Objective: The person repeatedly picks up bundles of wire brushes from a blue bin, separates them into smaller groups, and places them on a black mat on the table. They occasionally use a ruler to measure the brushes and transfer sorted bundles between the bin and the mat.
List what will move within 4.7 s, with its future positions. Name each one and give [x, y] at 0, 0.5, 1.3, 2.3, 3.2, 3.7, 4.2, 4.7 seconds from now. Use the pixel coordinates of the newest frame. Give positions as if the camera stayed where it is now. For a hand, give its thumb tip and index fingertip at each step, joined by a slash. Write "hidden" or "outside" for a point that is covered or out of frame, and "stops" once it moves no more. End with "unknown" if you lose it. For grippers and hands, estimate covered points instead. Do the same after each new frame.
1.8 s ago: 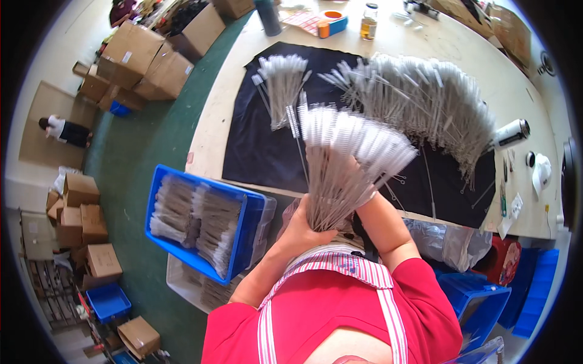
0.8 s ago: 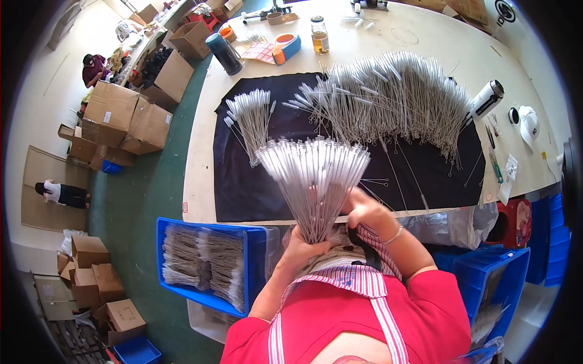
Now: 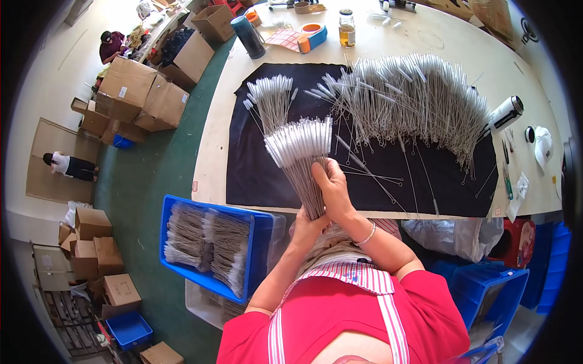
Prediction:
large bundle of white wire brushes: [304, 164] [306, 167] [319, 173] [318, 175] [321, 173] [321, 185] stops
left hand: [331, 213]/[326, 204] [334, 220]/[331, 210] [336, 226]/[330, 205] [335, 228]/[332, 212] [334, 228]/[328, 207] [332, 234]/[327, 219] [329, 235]/[323, 219] [327, 234]/[322, 219]
right hand: [314, 165]/[313, 161] [319, 169]/[321, 159] [323, 183]/[322, 173] [321, 188]/[318, 178] [349, 176]/[336, 165] [337, 136]/[326, 128] [343, 100]/[347, 103] [339, 151]/[342, 148]

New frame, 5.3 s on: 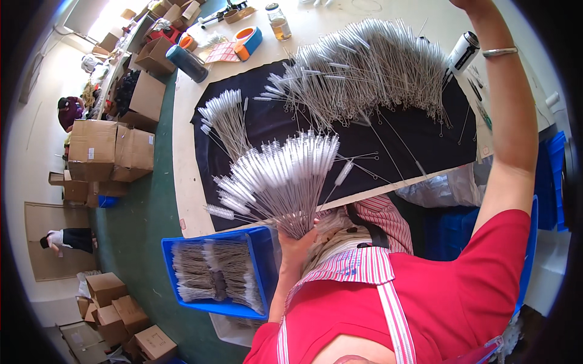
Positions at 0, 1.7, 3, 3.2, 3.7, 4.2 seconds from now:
large bundle of white wire brushes: [287, 180] [267, 189] [266, 188] [268, 188] [277, 170] [277, 167]
left hand: [315, 230]/[302, 216] [302, 230]/[287, 220] [309, 220]/[288, 212] [311, 218]/[291, 211] [311, 212]/[288, 205] [313, 213]/[295, 204]
right hand: outside [318, 167]/[304, 144] [293, 182]/[263, 143] [293, 181]/[268, 134] [324, 194]/[311, 157] [331, 188]/[319, 198]

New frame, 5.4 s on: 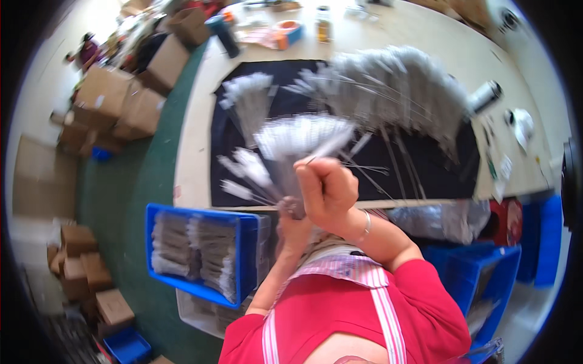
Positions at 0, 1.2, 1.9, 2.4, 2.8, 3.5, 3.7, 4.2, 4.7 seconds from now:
large bundle of white wire brushes: [293, 159] [342, 154] [338, 159] [328, 132] [268, 150] [236, 163] [243, 168] [247, 154] [246, 165]
small bundle of white wire brushes: [249, 105] [249, 105] [244, 100] [228, 120] [246, 156] hidden hidden hidden hidden
left hand: [311, 206]/[296, 199] [274, 127]/[234, 122] [251, 123]/[228, 115] [247, 133]/[243, 125] [281, 175]/[278, 151] [251, 129]/[261, 125] [245, 129]/[249, 120] [243, 128]/[248, 111] [250, 127]/[253, 117]
right hand: [306, 168]/[309, 167] [335, 181]/[324, 157] [329, 186]/[322, 164] [312, 148]/[316, 141] [265, 158]/[274, 142] [247, 187]/[229, 149] [219, 164]/[215, 152] [206, 133]/[226, 128] [221, 143]/[236, 139]

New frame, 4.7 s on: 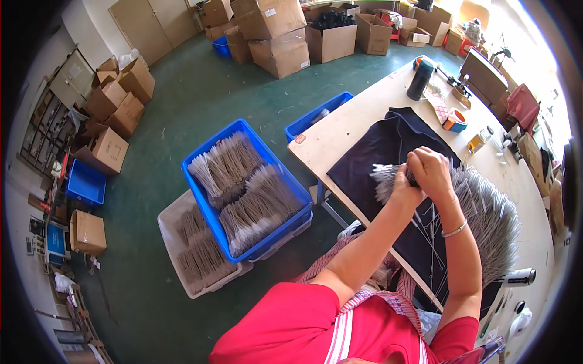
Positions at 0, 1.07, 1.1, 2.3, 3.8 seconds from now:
large bundle of white wire brushes: [392, 180] [262, 197] [257, 198] [251, 199] hidden
left hand: [407, 160]/[417, 157] [278, 212]/[272, 207] [273, 212]/[264, 205] [268, 205]/[264, 212] [490, 224]/[487, 217]
right hand: [414, 156]/[418, 163] [388, 160]/[399, 144] [385, 161]/[396, 145] [380, 158]/[391, 147] [494, 241]/[499, 248]

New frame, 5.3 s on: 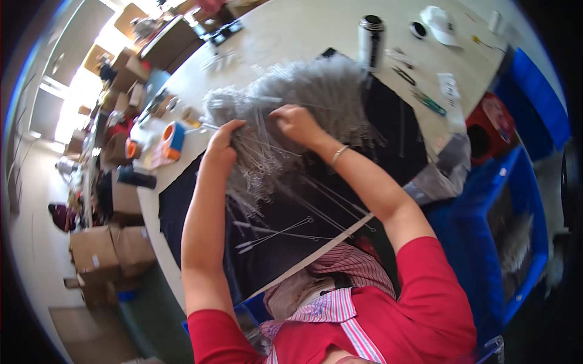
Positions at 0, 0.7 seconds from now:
loose handful of wire brushes: [248, 138] [231, 154]
left hand: [240, 121]/[243, 121] [229, 134]/[229, 136]
right hand: [275, 120]/[269, 115] [247, 146]/[233, 126]

